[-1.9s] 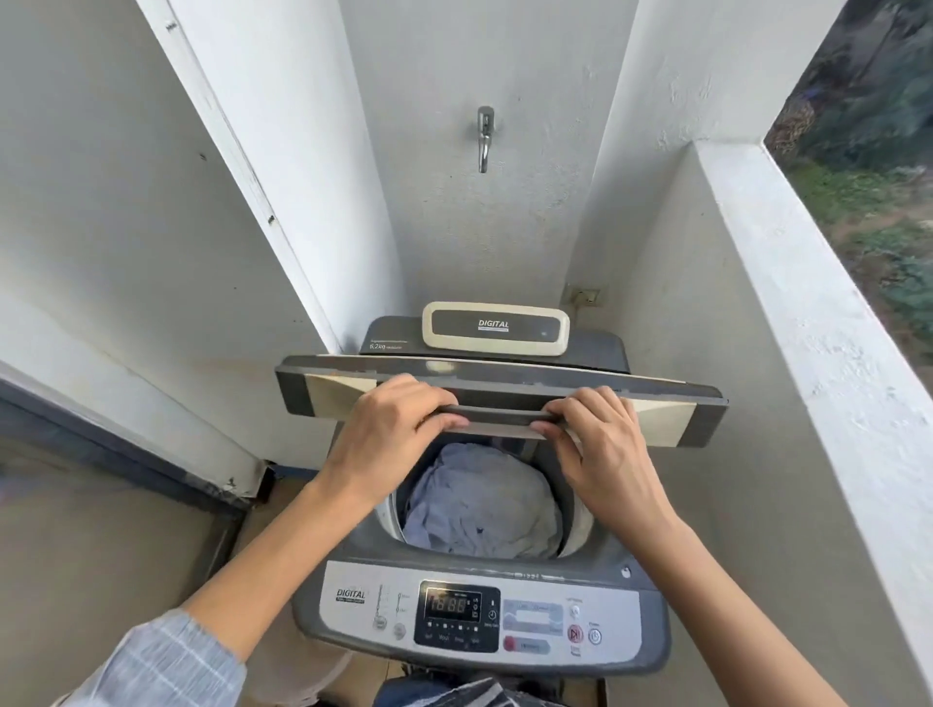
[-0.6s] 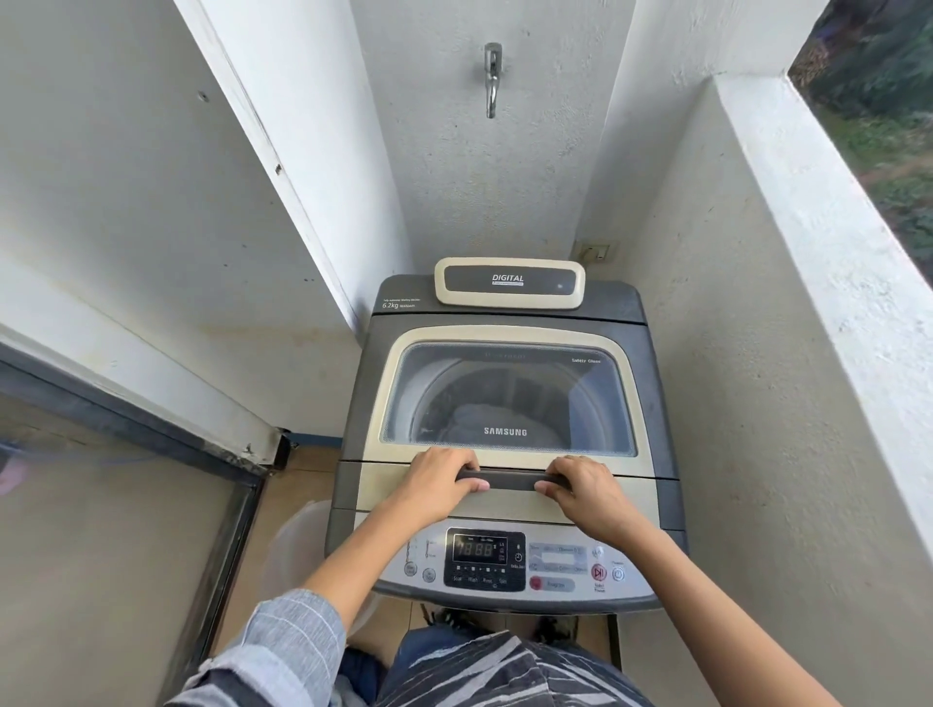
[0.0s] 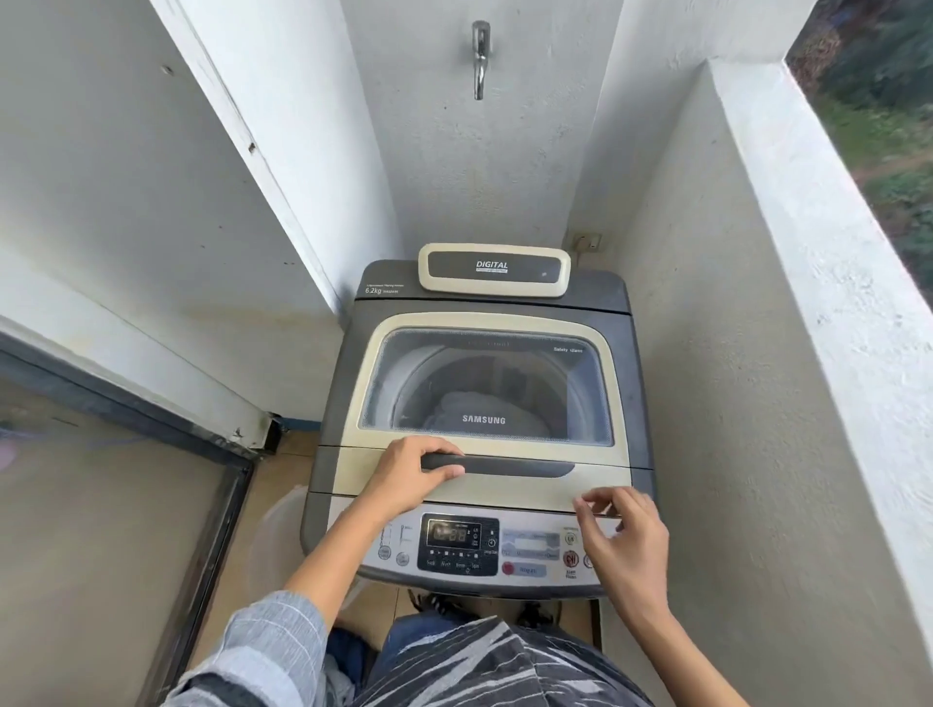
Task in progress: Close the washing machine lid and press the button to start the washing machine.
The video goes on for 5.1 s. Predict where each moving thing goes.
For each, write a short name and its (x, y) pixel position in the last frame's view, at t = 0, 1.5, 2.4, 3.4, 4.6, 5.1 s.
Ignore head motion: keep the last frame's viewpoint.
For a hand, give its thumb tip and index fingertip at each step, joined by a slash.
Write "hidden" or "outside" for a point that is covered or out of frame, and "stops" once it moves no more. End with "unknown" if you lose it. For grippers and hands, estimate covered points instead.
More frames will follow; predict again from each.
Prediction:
right hand: (579, 503)/(584, 513) (590, 561)/(569, 606) (483, 654)/(514, 570) (473, 652)/(520, 567) (483, 642)/(518, 564) (462, 652)/(517, 564)

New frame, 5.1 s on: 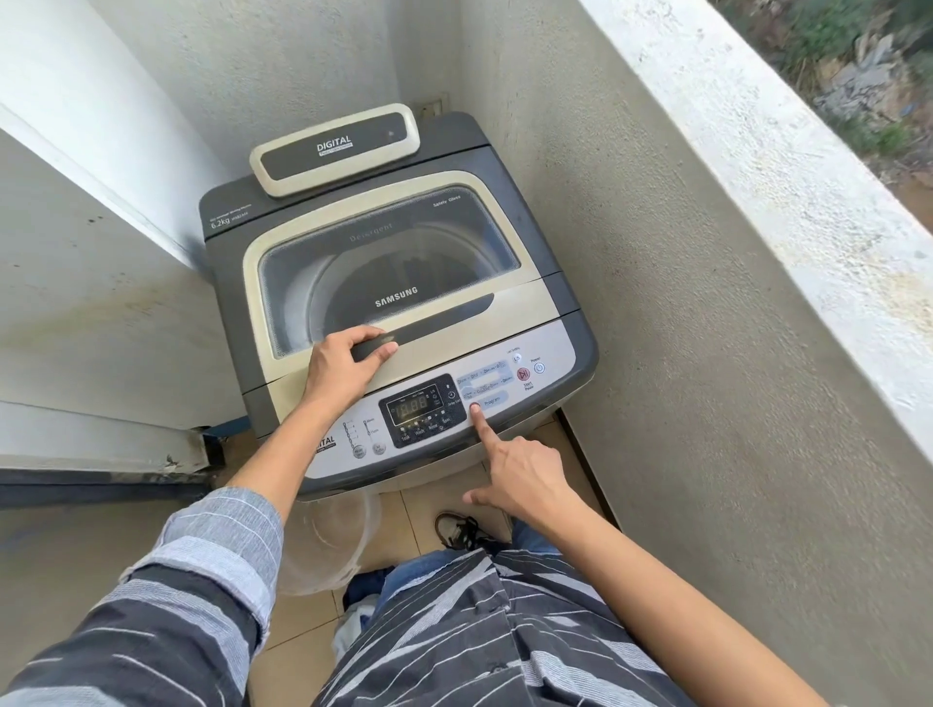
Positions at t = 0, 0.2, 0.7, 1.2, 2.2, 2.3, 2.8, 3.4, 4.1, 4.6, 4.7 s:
left hand: (394, 343)/(384, 333) (395, 343)/(385, 332) (394, 342)/(384, 334) (393, 343)/(384, 335) (393, 342)/(383, 333) (394, 342)/(383, 333) (393, 343)/(383, 334) (393, 346)/(387, 329) (373, 436)/(291, 400) (346, 449)/(280, 414) (343, 486)/(278, 449)
right hand: (464, 487)/(479, 396) (463, 497)/(481, 398) (471, 498)/(480, 401) (473, 499)/(478, 401) (514, 428)/(526, 357) (514, 422)/(525, 355) (505, 407)/(527, 374) (512, 397)/(556, 335) (510, 396)/(541, 316) (500, 447)/(528, 370) (499, 478)/(521, 398)

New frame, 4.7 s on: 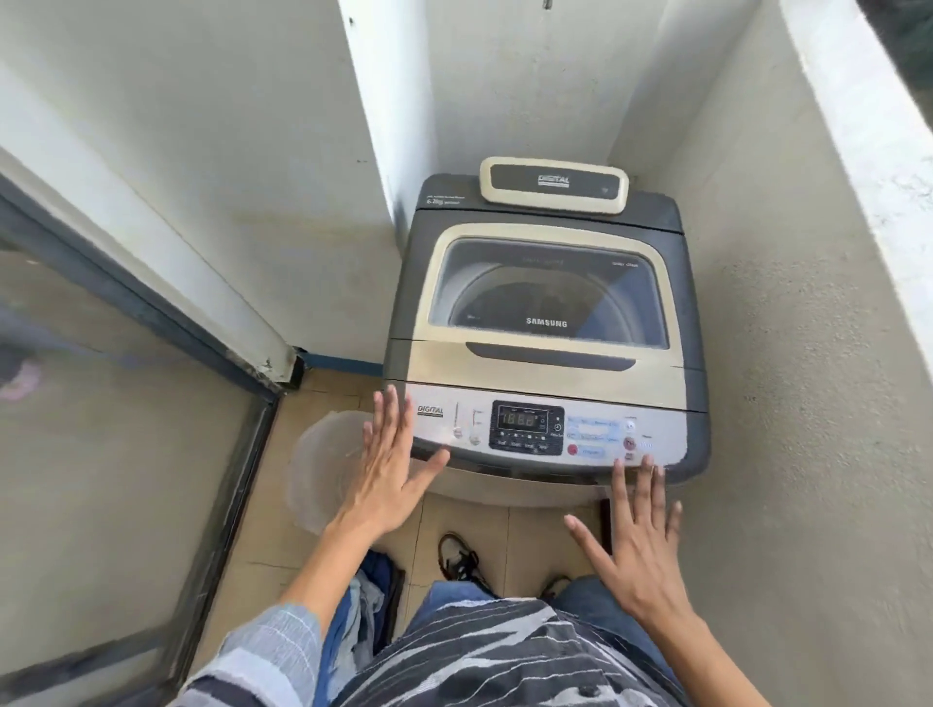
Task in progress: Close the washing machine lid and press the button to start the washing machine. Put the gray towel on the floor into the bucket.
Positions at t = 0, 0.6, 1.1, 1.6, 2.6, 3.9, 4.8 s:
blue, navy and pale blue cloth: (338, 627) (338, 627) (338, 627) (338, 627) (338, 627) (338, 627) (332, 646)
left hand: (445, 452)/(405, 395) outside/(353, 681) outside outside outside (149, 684)/(158, 682) (277, 604)/(280, 590)
right hand: (576, 520)/(625, 461) (569, 680)/(579, 574) outside outside outside outside (329, 598)/(346, 599)

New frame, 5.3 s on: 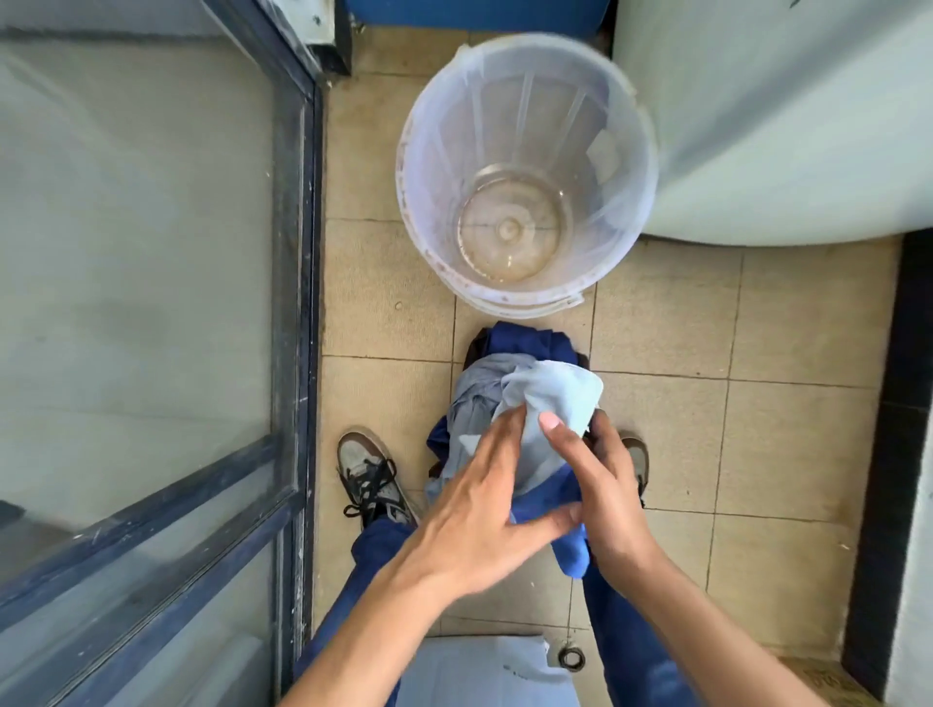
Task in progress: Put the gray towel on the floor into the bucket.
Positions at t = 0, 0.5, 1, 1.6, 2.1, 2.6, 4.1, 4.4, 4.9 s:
blue, navy and pale blue cloth: (551, 437) (600, 482) outside outside (542, 264) stops
gray towel: (477, 401) (477, 401) (477, 401) (477, 401) (477, 401) (477, 401) (506, 441) (500, 440) (570, 516)

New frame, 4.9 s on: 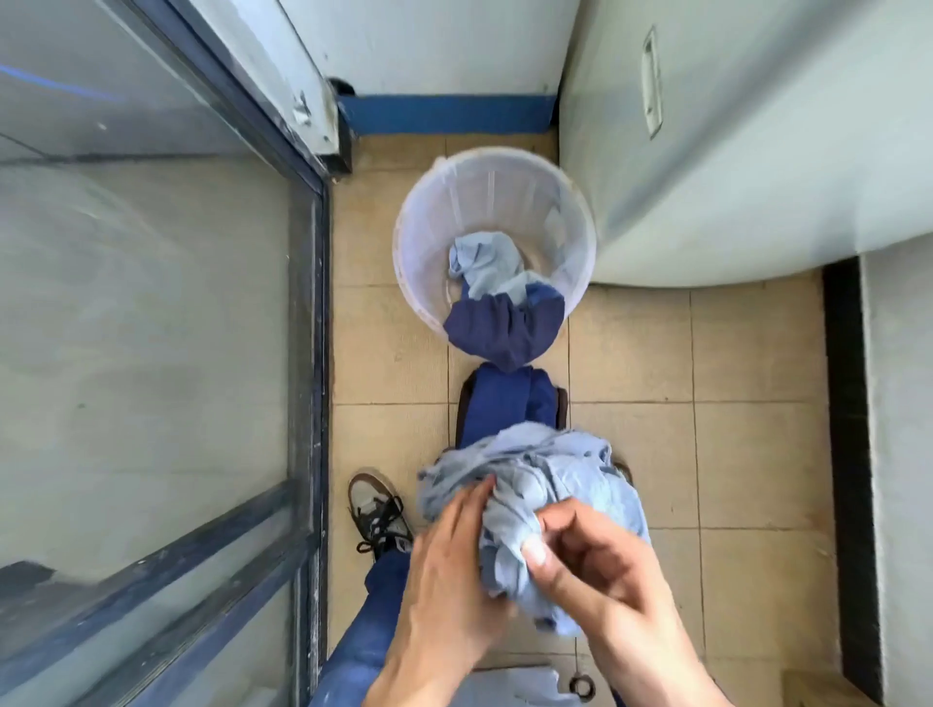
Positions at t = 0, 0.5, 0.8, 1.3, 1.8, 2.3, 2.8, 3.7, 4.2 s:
gray towel: (536, 503) outside hidden hidden hidden hidden hidden hidden hidden

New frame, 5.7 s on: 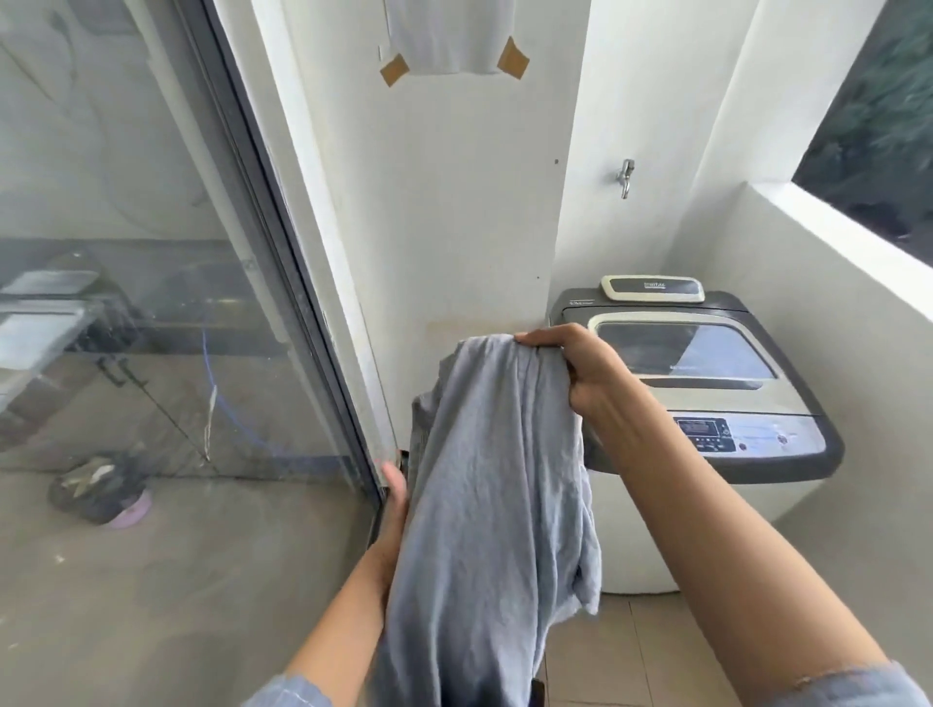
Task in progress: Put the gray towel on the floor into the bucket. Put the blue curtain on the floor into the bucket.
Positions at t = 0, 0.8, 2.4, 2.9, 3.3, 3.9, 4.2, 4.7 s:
blue, navy and pale blue cloth: (516, 594) (516, 594) (516, 594) (516, 594) (516, 594) (516, 594) (516, 594) (488, 589)
gray towel: (493, 510) (472, 615) (502, 669) (491, 610) (481, 564) (481, 564) (481, 564) (483, 552)
left hand: (407, 459)/(471, 470) (454, 500)/(479, 515) unknown
right hand: (513, 350)/(514, 344) (484, 617)/(467, 492) (525, 580)/(518, 599) (521, 530)/(515, 539) (513, 511)/(519, 525) outside (489, 603)/(505, 627) (495, 568)/(490, 570)

